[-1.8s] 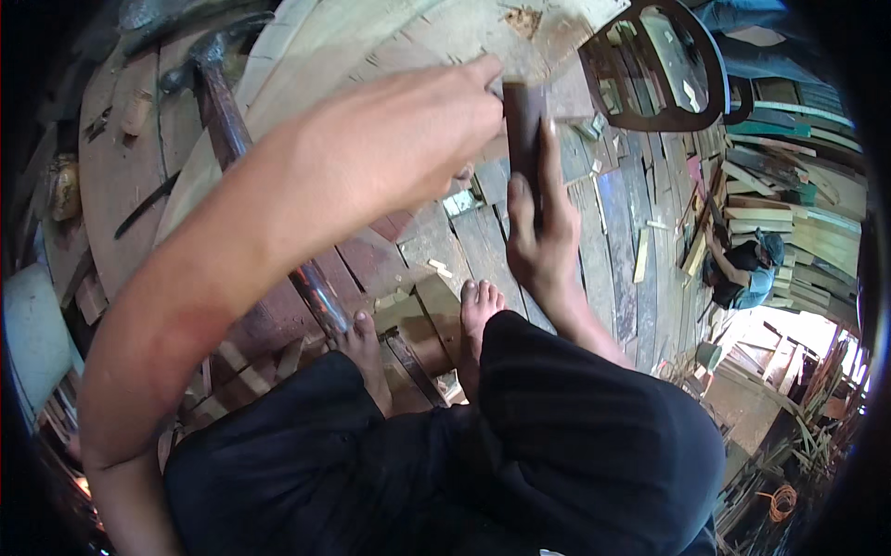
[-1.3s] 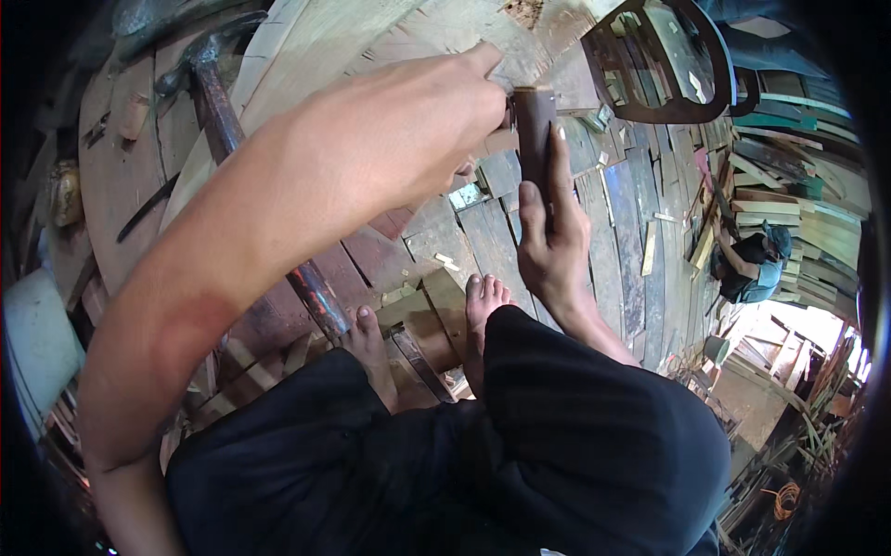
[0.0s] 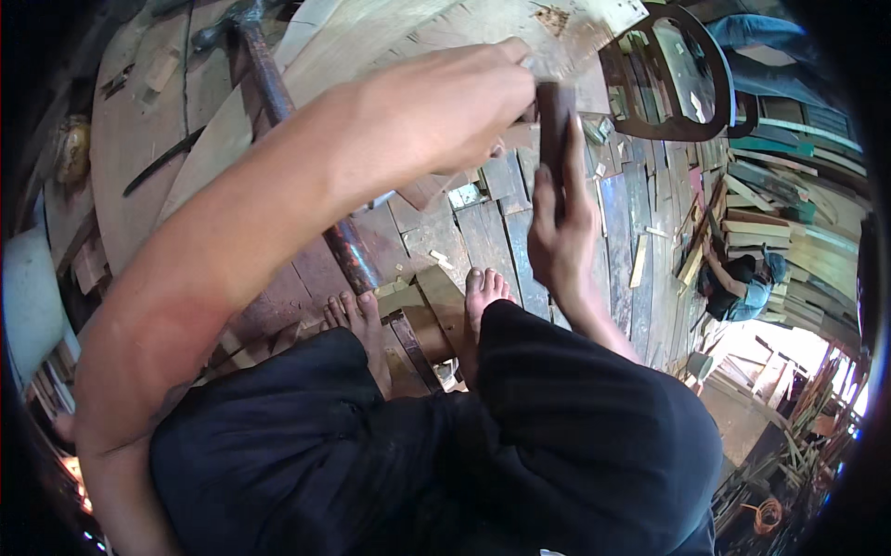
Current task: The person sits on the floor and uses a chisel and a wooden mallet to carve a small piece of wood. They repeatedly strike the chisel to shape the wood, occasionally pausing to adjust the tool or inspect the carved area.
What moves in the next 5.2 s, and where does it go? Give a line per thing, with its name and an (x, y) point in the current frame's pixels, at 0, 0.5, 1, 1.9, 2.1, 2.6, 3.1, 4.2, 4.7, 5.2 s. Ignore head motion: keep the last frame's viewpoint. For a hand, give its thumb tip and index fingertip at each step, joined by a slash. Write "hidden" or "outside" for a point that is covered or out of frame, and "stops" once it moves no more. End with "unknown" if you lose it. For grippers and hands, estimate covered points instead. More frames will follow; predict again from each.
wooden block wrapped in brown sandpaper: (555, 132) (555, 104) (535, 94) (546, 133) (537, 101) (534, 91) (549, 112) (544, 97) (539, 95) (557, 109)
small curved metal blade: hidden hidden (509, 99) (520, 108) (512, 90) (509, 87) (521, 103) (513, 98) (512, 103) (524, 108)
left hand: (495, 131)/(493, 99) (493, 138)/(494, 109) (478, 130)/(476, 102) (483, 137)/(485, 100) (480, 138)/(483, 99) (479, 139)/(475, 101) (481, 136)/(474, 96) (484, 131)/(478, 93) (487, 129)/(476, 109) (478, 133)/(472, 99)
right hand: (546, 161)/(577, 107) (539, 153)/(577, 98) (524, 152)/(554, 98) (538, 165)/(565, 108) (532, 154)/(559, 95) (530, 151)/(561, 93) (526, 160)/(562, 103) (528, 152)/(563, 97) (526, 153)/(557, 99) (527, 154)/(553, 97)

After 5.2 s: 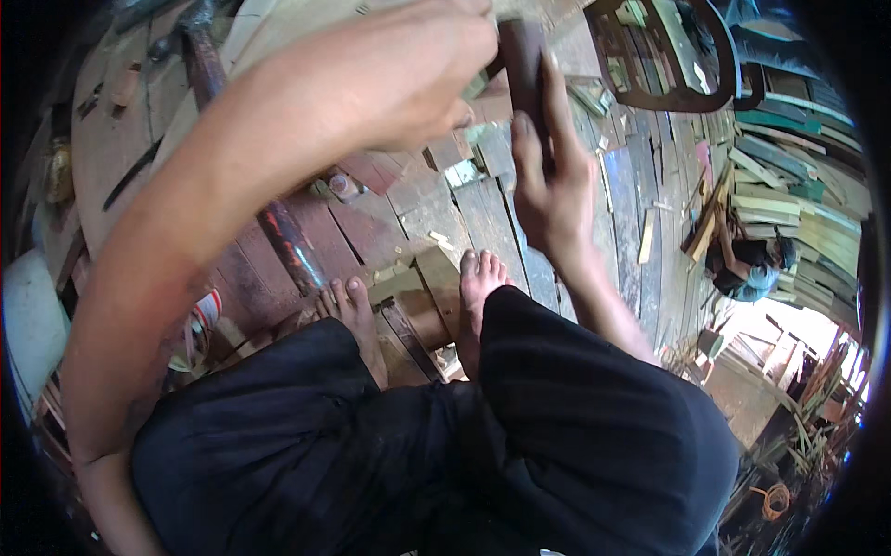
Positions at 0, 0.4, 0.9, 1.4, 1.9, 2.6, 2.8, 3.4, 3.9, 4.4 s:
wooden block wrapped in brown sandpaper: (525, 75) (521, 93) (505, 83) (498, 72) (535, 80) (504, 130) (478, 134) (496, 125) (542, 96) (525, 101)
small curved metal blade: (484, 76) (482, 75) (463, 78) (458, 73) (449, 88) (455, 94) (442, 94) (452, 90) stops
left hand: (435, 108)/(426, 74) (434, 112)/(425, 81) (436, 112)/(435, 70) (433, 108)/(423, 67) (411, 112)/(434, 63) (392, 99)/(448, 67) (381, 100)/(432, 65) (404, 100)/(434, 64) (383, 108)/(427, 68) (396, 93)/(404, 58)
right hand: (497, 127)/(521, 63) (506, 132)/(540, 67) (493, 136)/(528, 72) (484, 129)/(520, 62) (527, 125)/(560, 85) (482, 157)/(508, 122) (472, 158)/(491, 121) (476, 153)/(511, 110) (508, 125)/(558, 85) (490, 133)/(541, 89)

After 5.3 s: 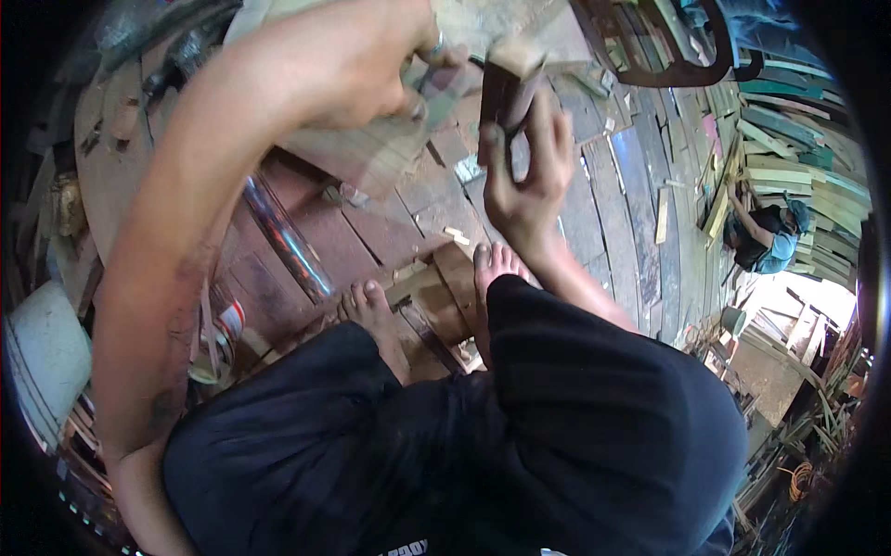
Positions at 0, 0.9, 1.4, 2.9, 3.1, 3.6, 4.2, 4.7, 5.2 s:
wooden block wrapped in brown sandpaper: (508, 89) (508, 114) (504, 122) (512, 84) (520, 90) (511, 92) (517, 61) (518, 64) (517, 47)
small curved metal blade: (451, 85) (458, 92) (459, 92) (452, 72) (463, 78) (459, 83) (458, 77) (461, 75) (462, 66)
left hand: (393, 84)/(415, 50) (416, 99)/(409, 61) (406, 97)/(428, 53) (429, 104)/(458, 51) (415, 103)/(446, 53) (425, 103)/(441, 62) (413, 107)/(439, 55) (416, 116)/(440, 66) (417, 95)/(408, 50)
right hand: (493, 117)/(528, 71) (488, 137)/(521, 95) (486, 137)/(519, 93) (504, 138)/(535, 81) (502, 139)/(536, 86) (500, 131)/(532, 74) (495, 117)/(533, 61) (499, 122)/(533, 62) (505, 98)/(541, 44)

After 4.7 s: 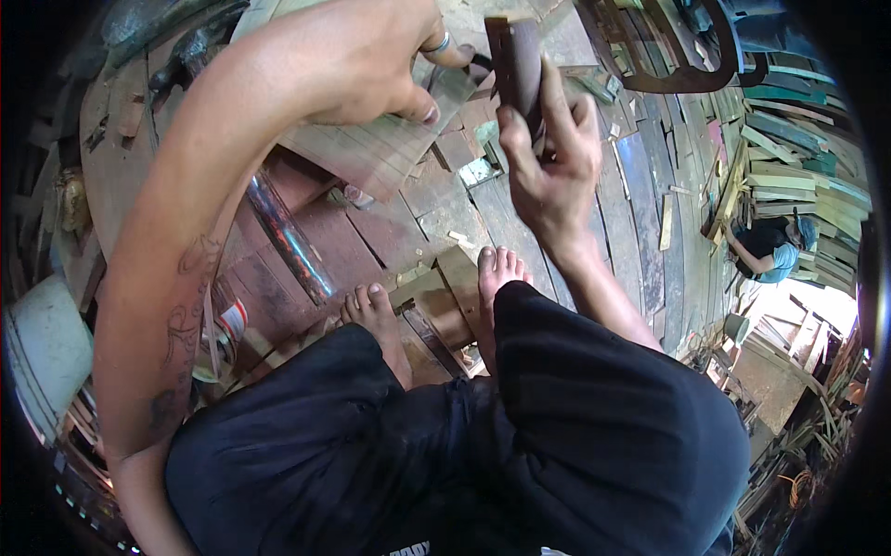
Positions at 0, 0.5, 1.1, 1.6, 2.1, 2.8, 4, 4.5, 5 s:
wooden block wrapped in brown sandpaper: (517, 69) (515, 52) (529, 101) (489, 109) (489, 104) (515, 127) (542, 96) (528, 131) (550, 107)
small curved metal blade: (459, 81) (460, 72) (465, 89) (440, 94) (437, 88) (464, 93) (464, 83) stops
left hand: (415, 122)/(439, 72) (416, 101)/(407, 56) (409, 102)/(403, 61) (398, 102)/(418, 59) (400, 97)/(417, 45) (406, 101)/(429, 51) (408, 103)/(450, 54) (420, 107)/(442, 53) (417, 104)/(449, 50)
right hand: (497, 128)/(532, 67) (504, 104)/(540, 49) (495, 134)/(538, 84) (486, 140)/(528, 88) (485, 135)/(519, 85) (495, 150)/(531, 105) (529, 149)/(556, 97) (524, 165)/(544, 117) (510, 147)/(533, 116)

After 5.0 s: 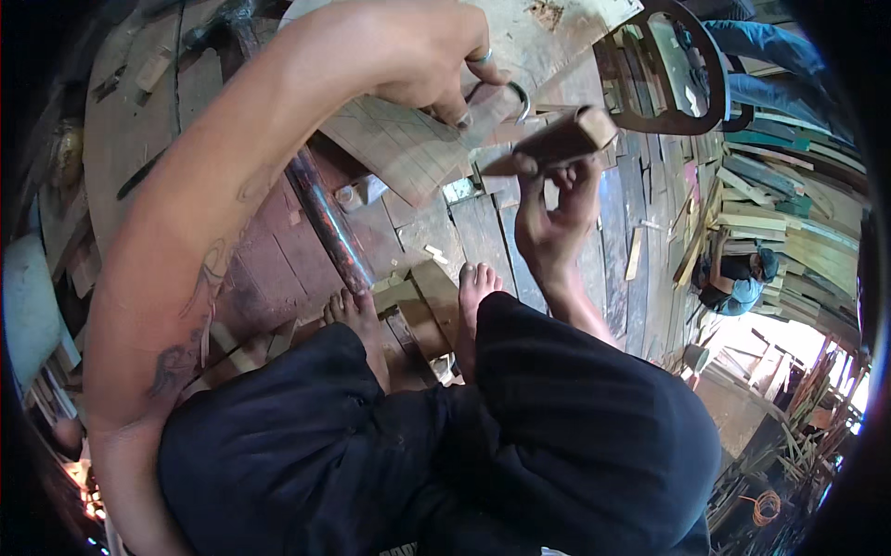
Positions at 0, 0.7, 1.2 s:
wooden block wrapped in brown sandpaper: (560, 142) (517, 151) (559, 127)
left hand: (448, 120)/(482, 75) (451, 121)/(487, 79) (451, 99)/(470, 74)
right hand: (516, 173)/(544, 148) (497, 164)/(526, 142) (519, 145)/(559, 127)

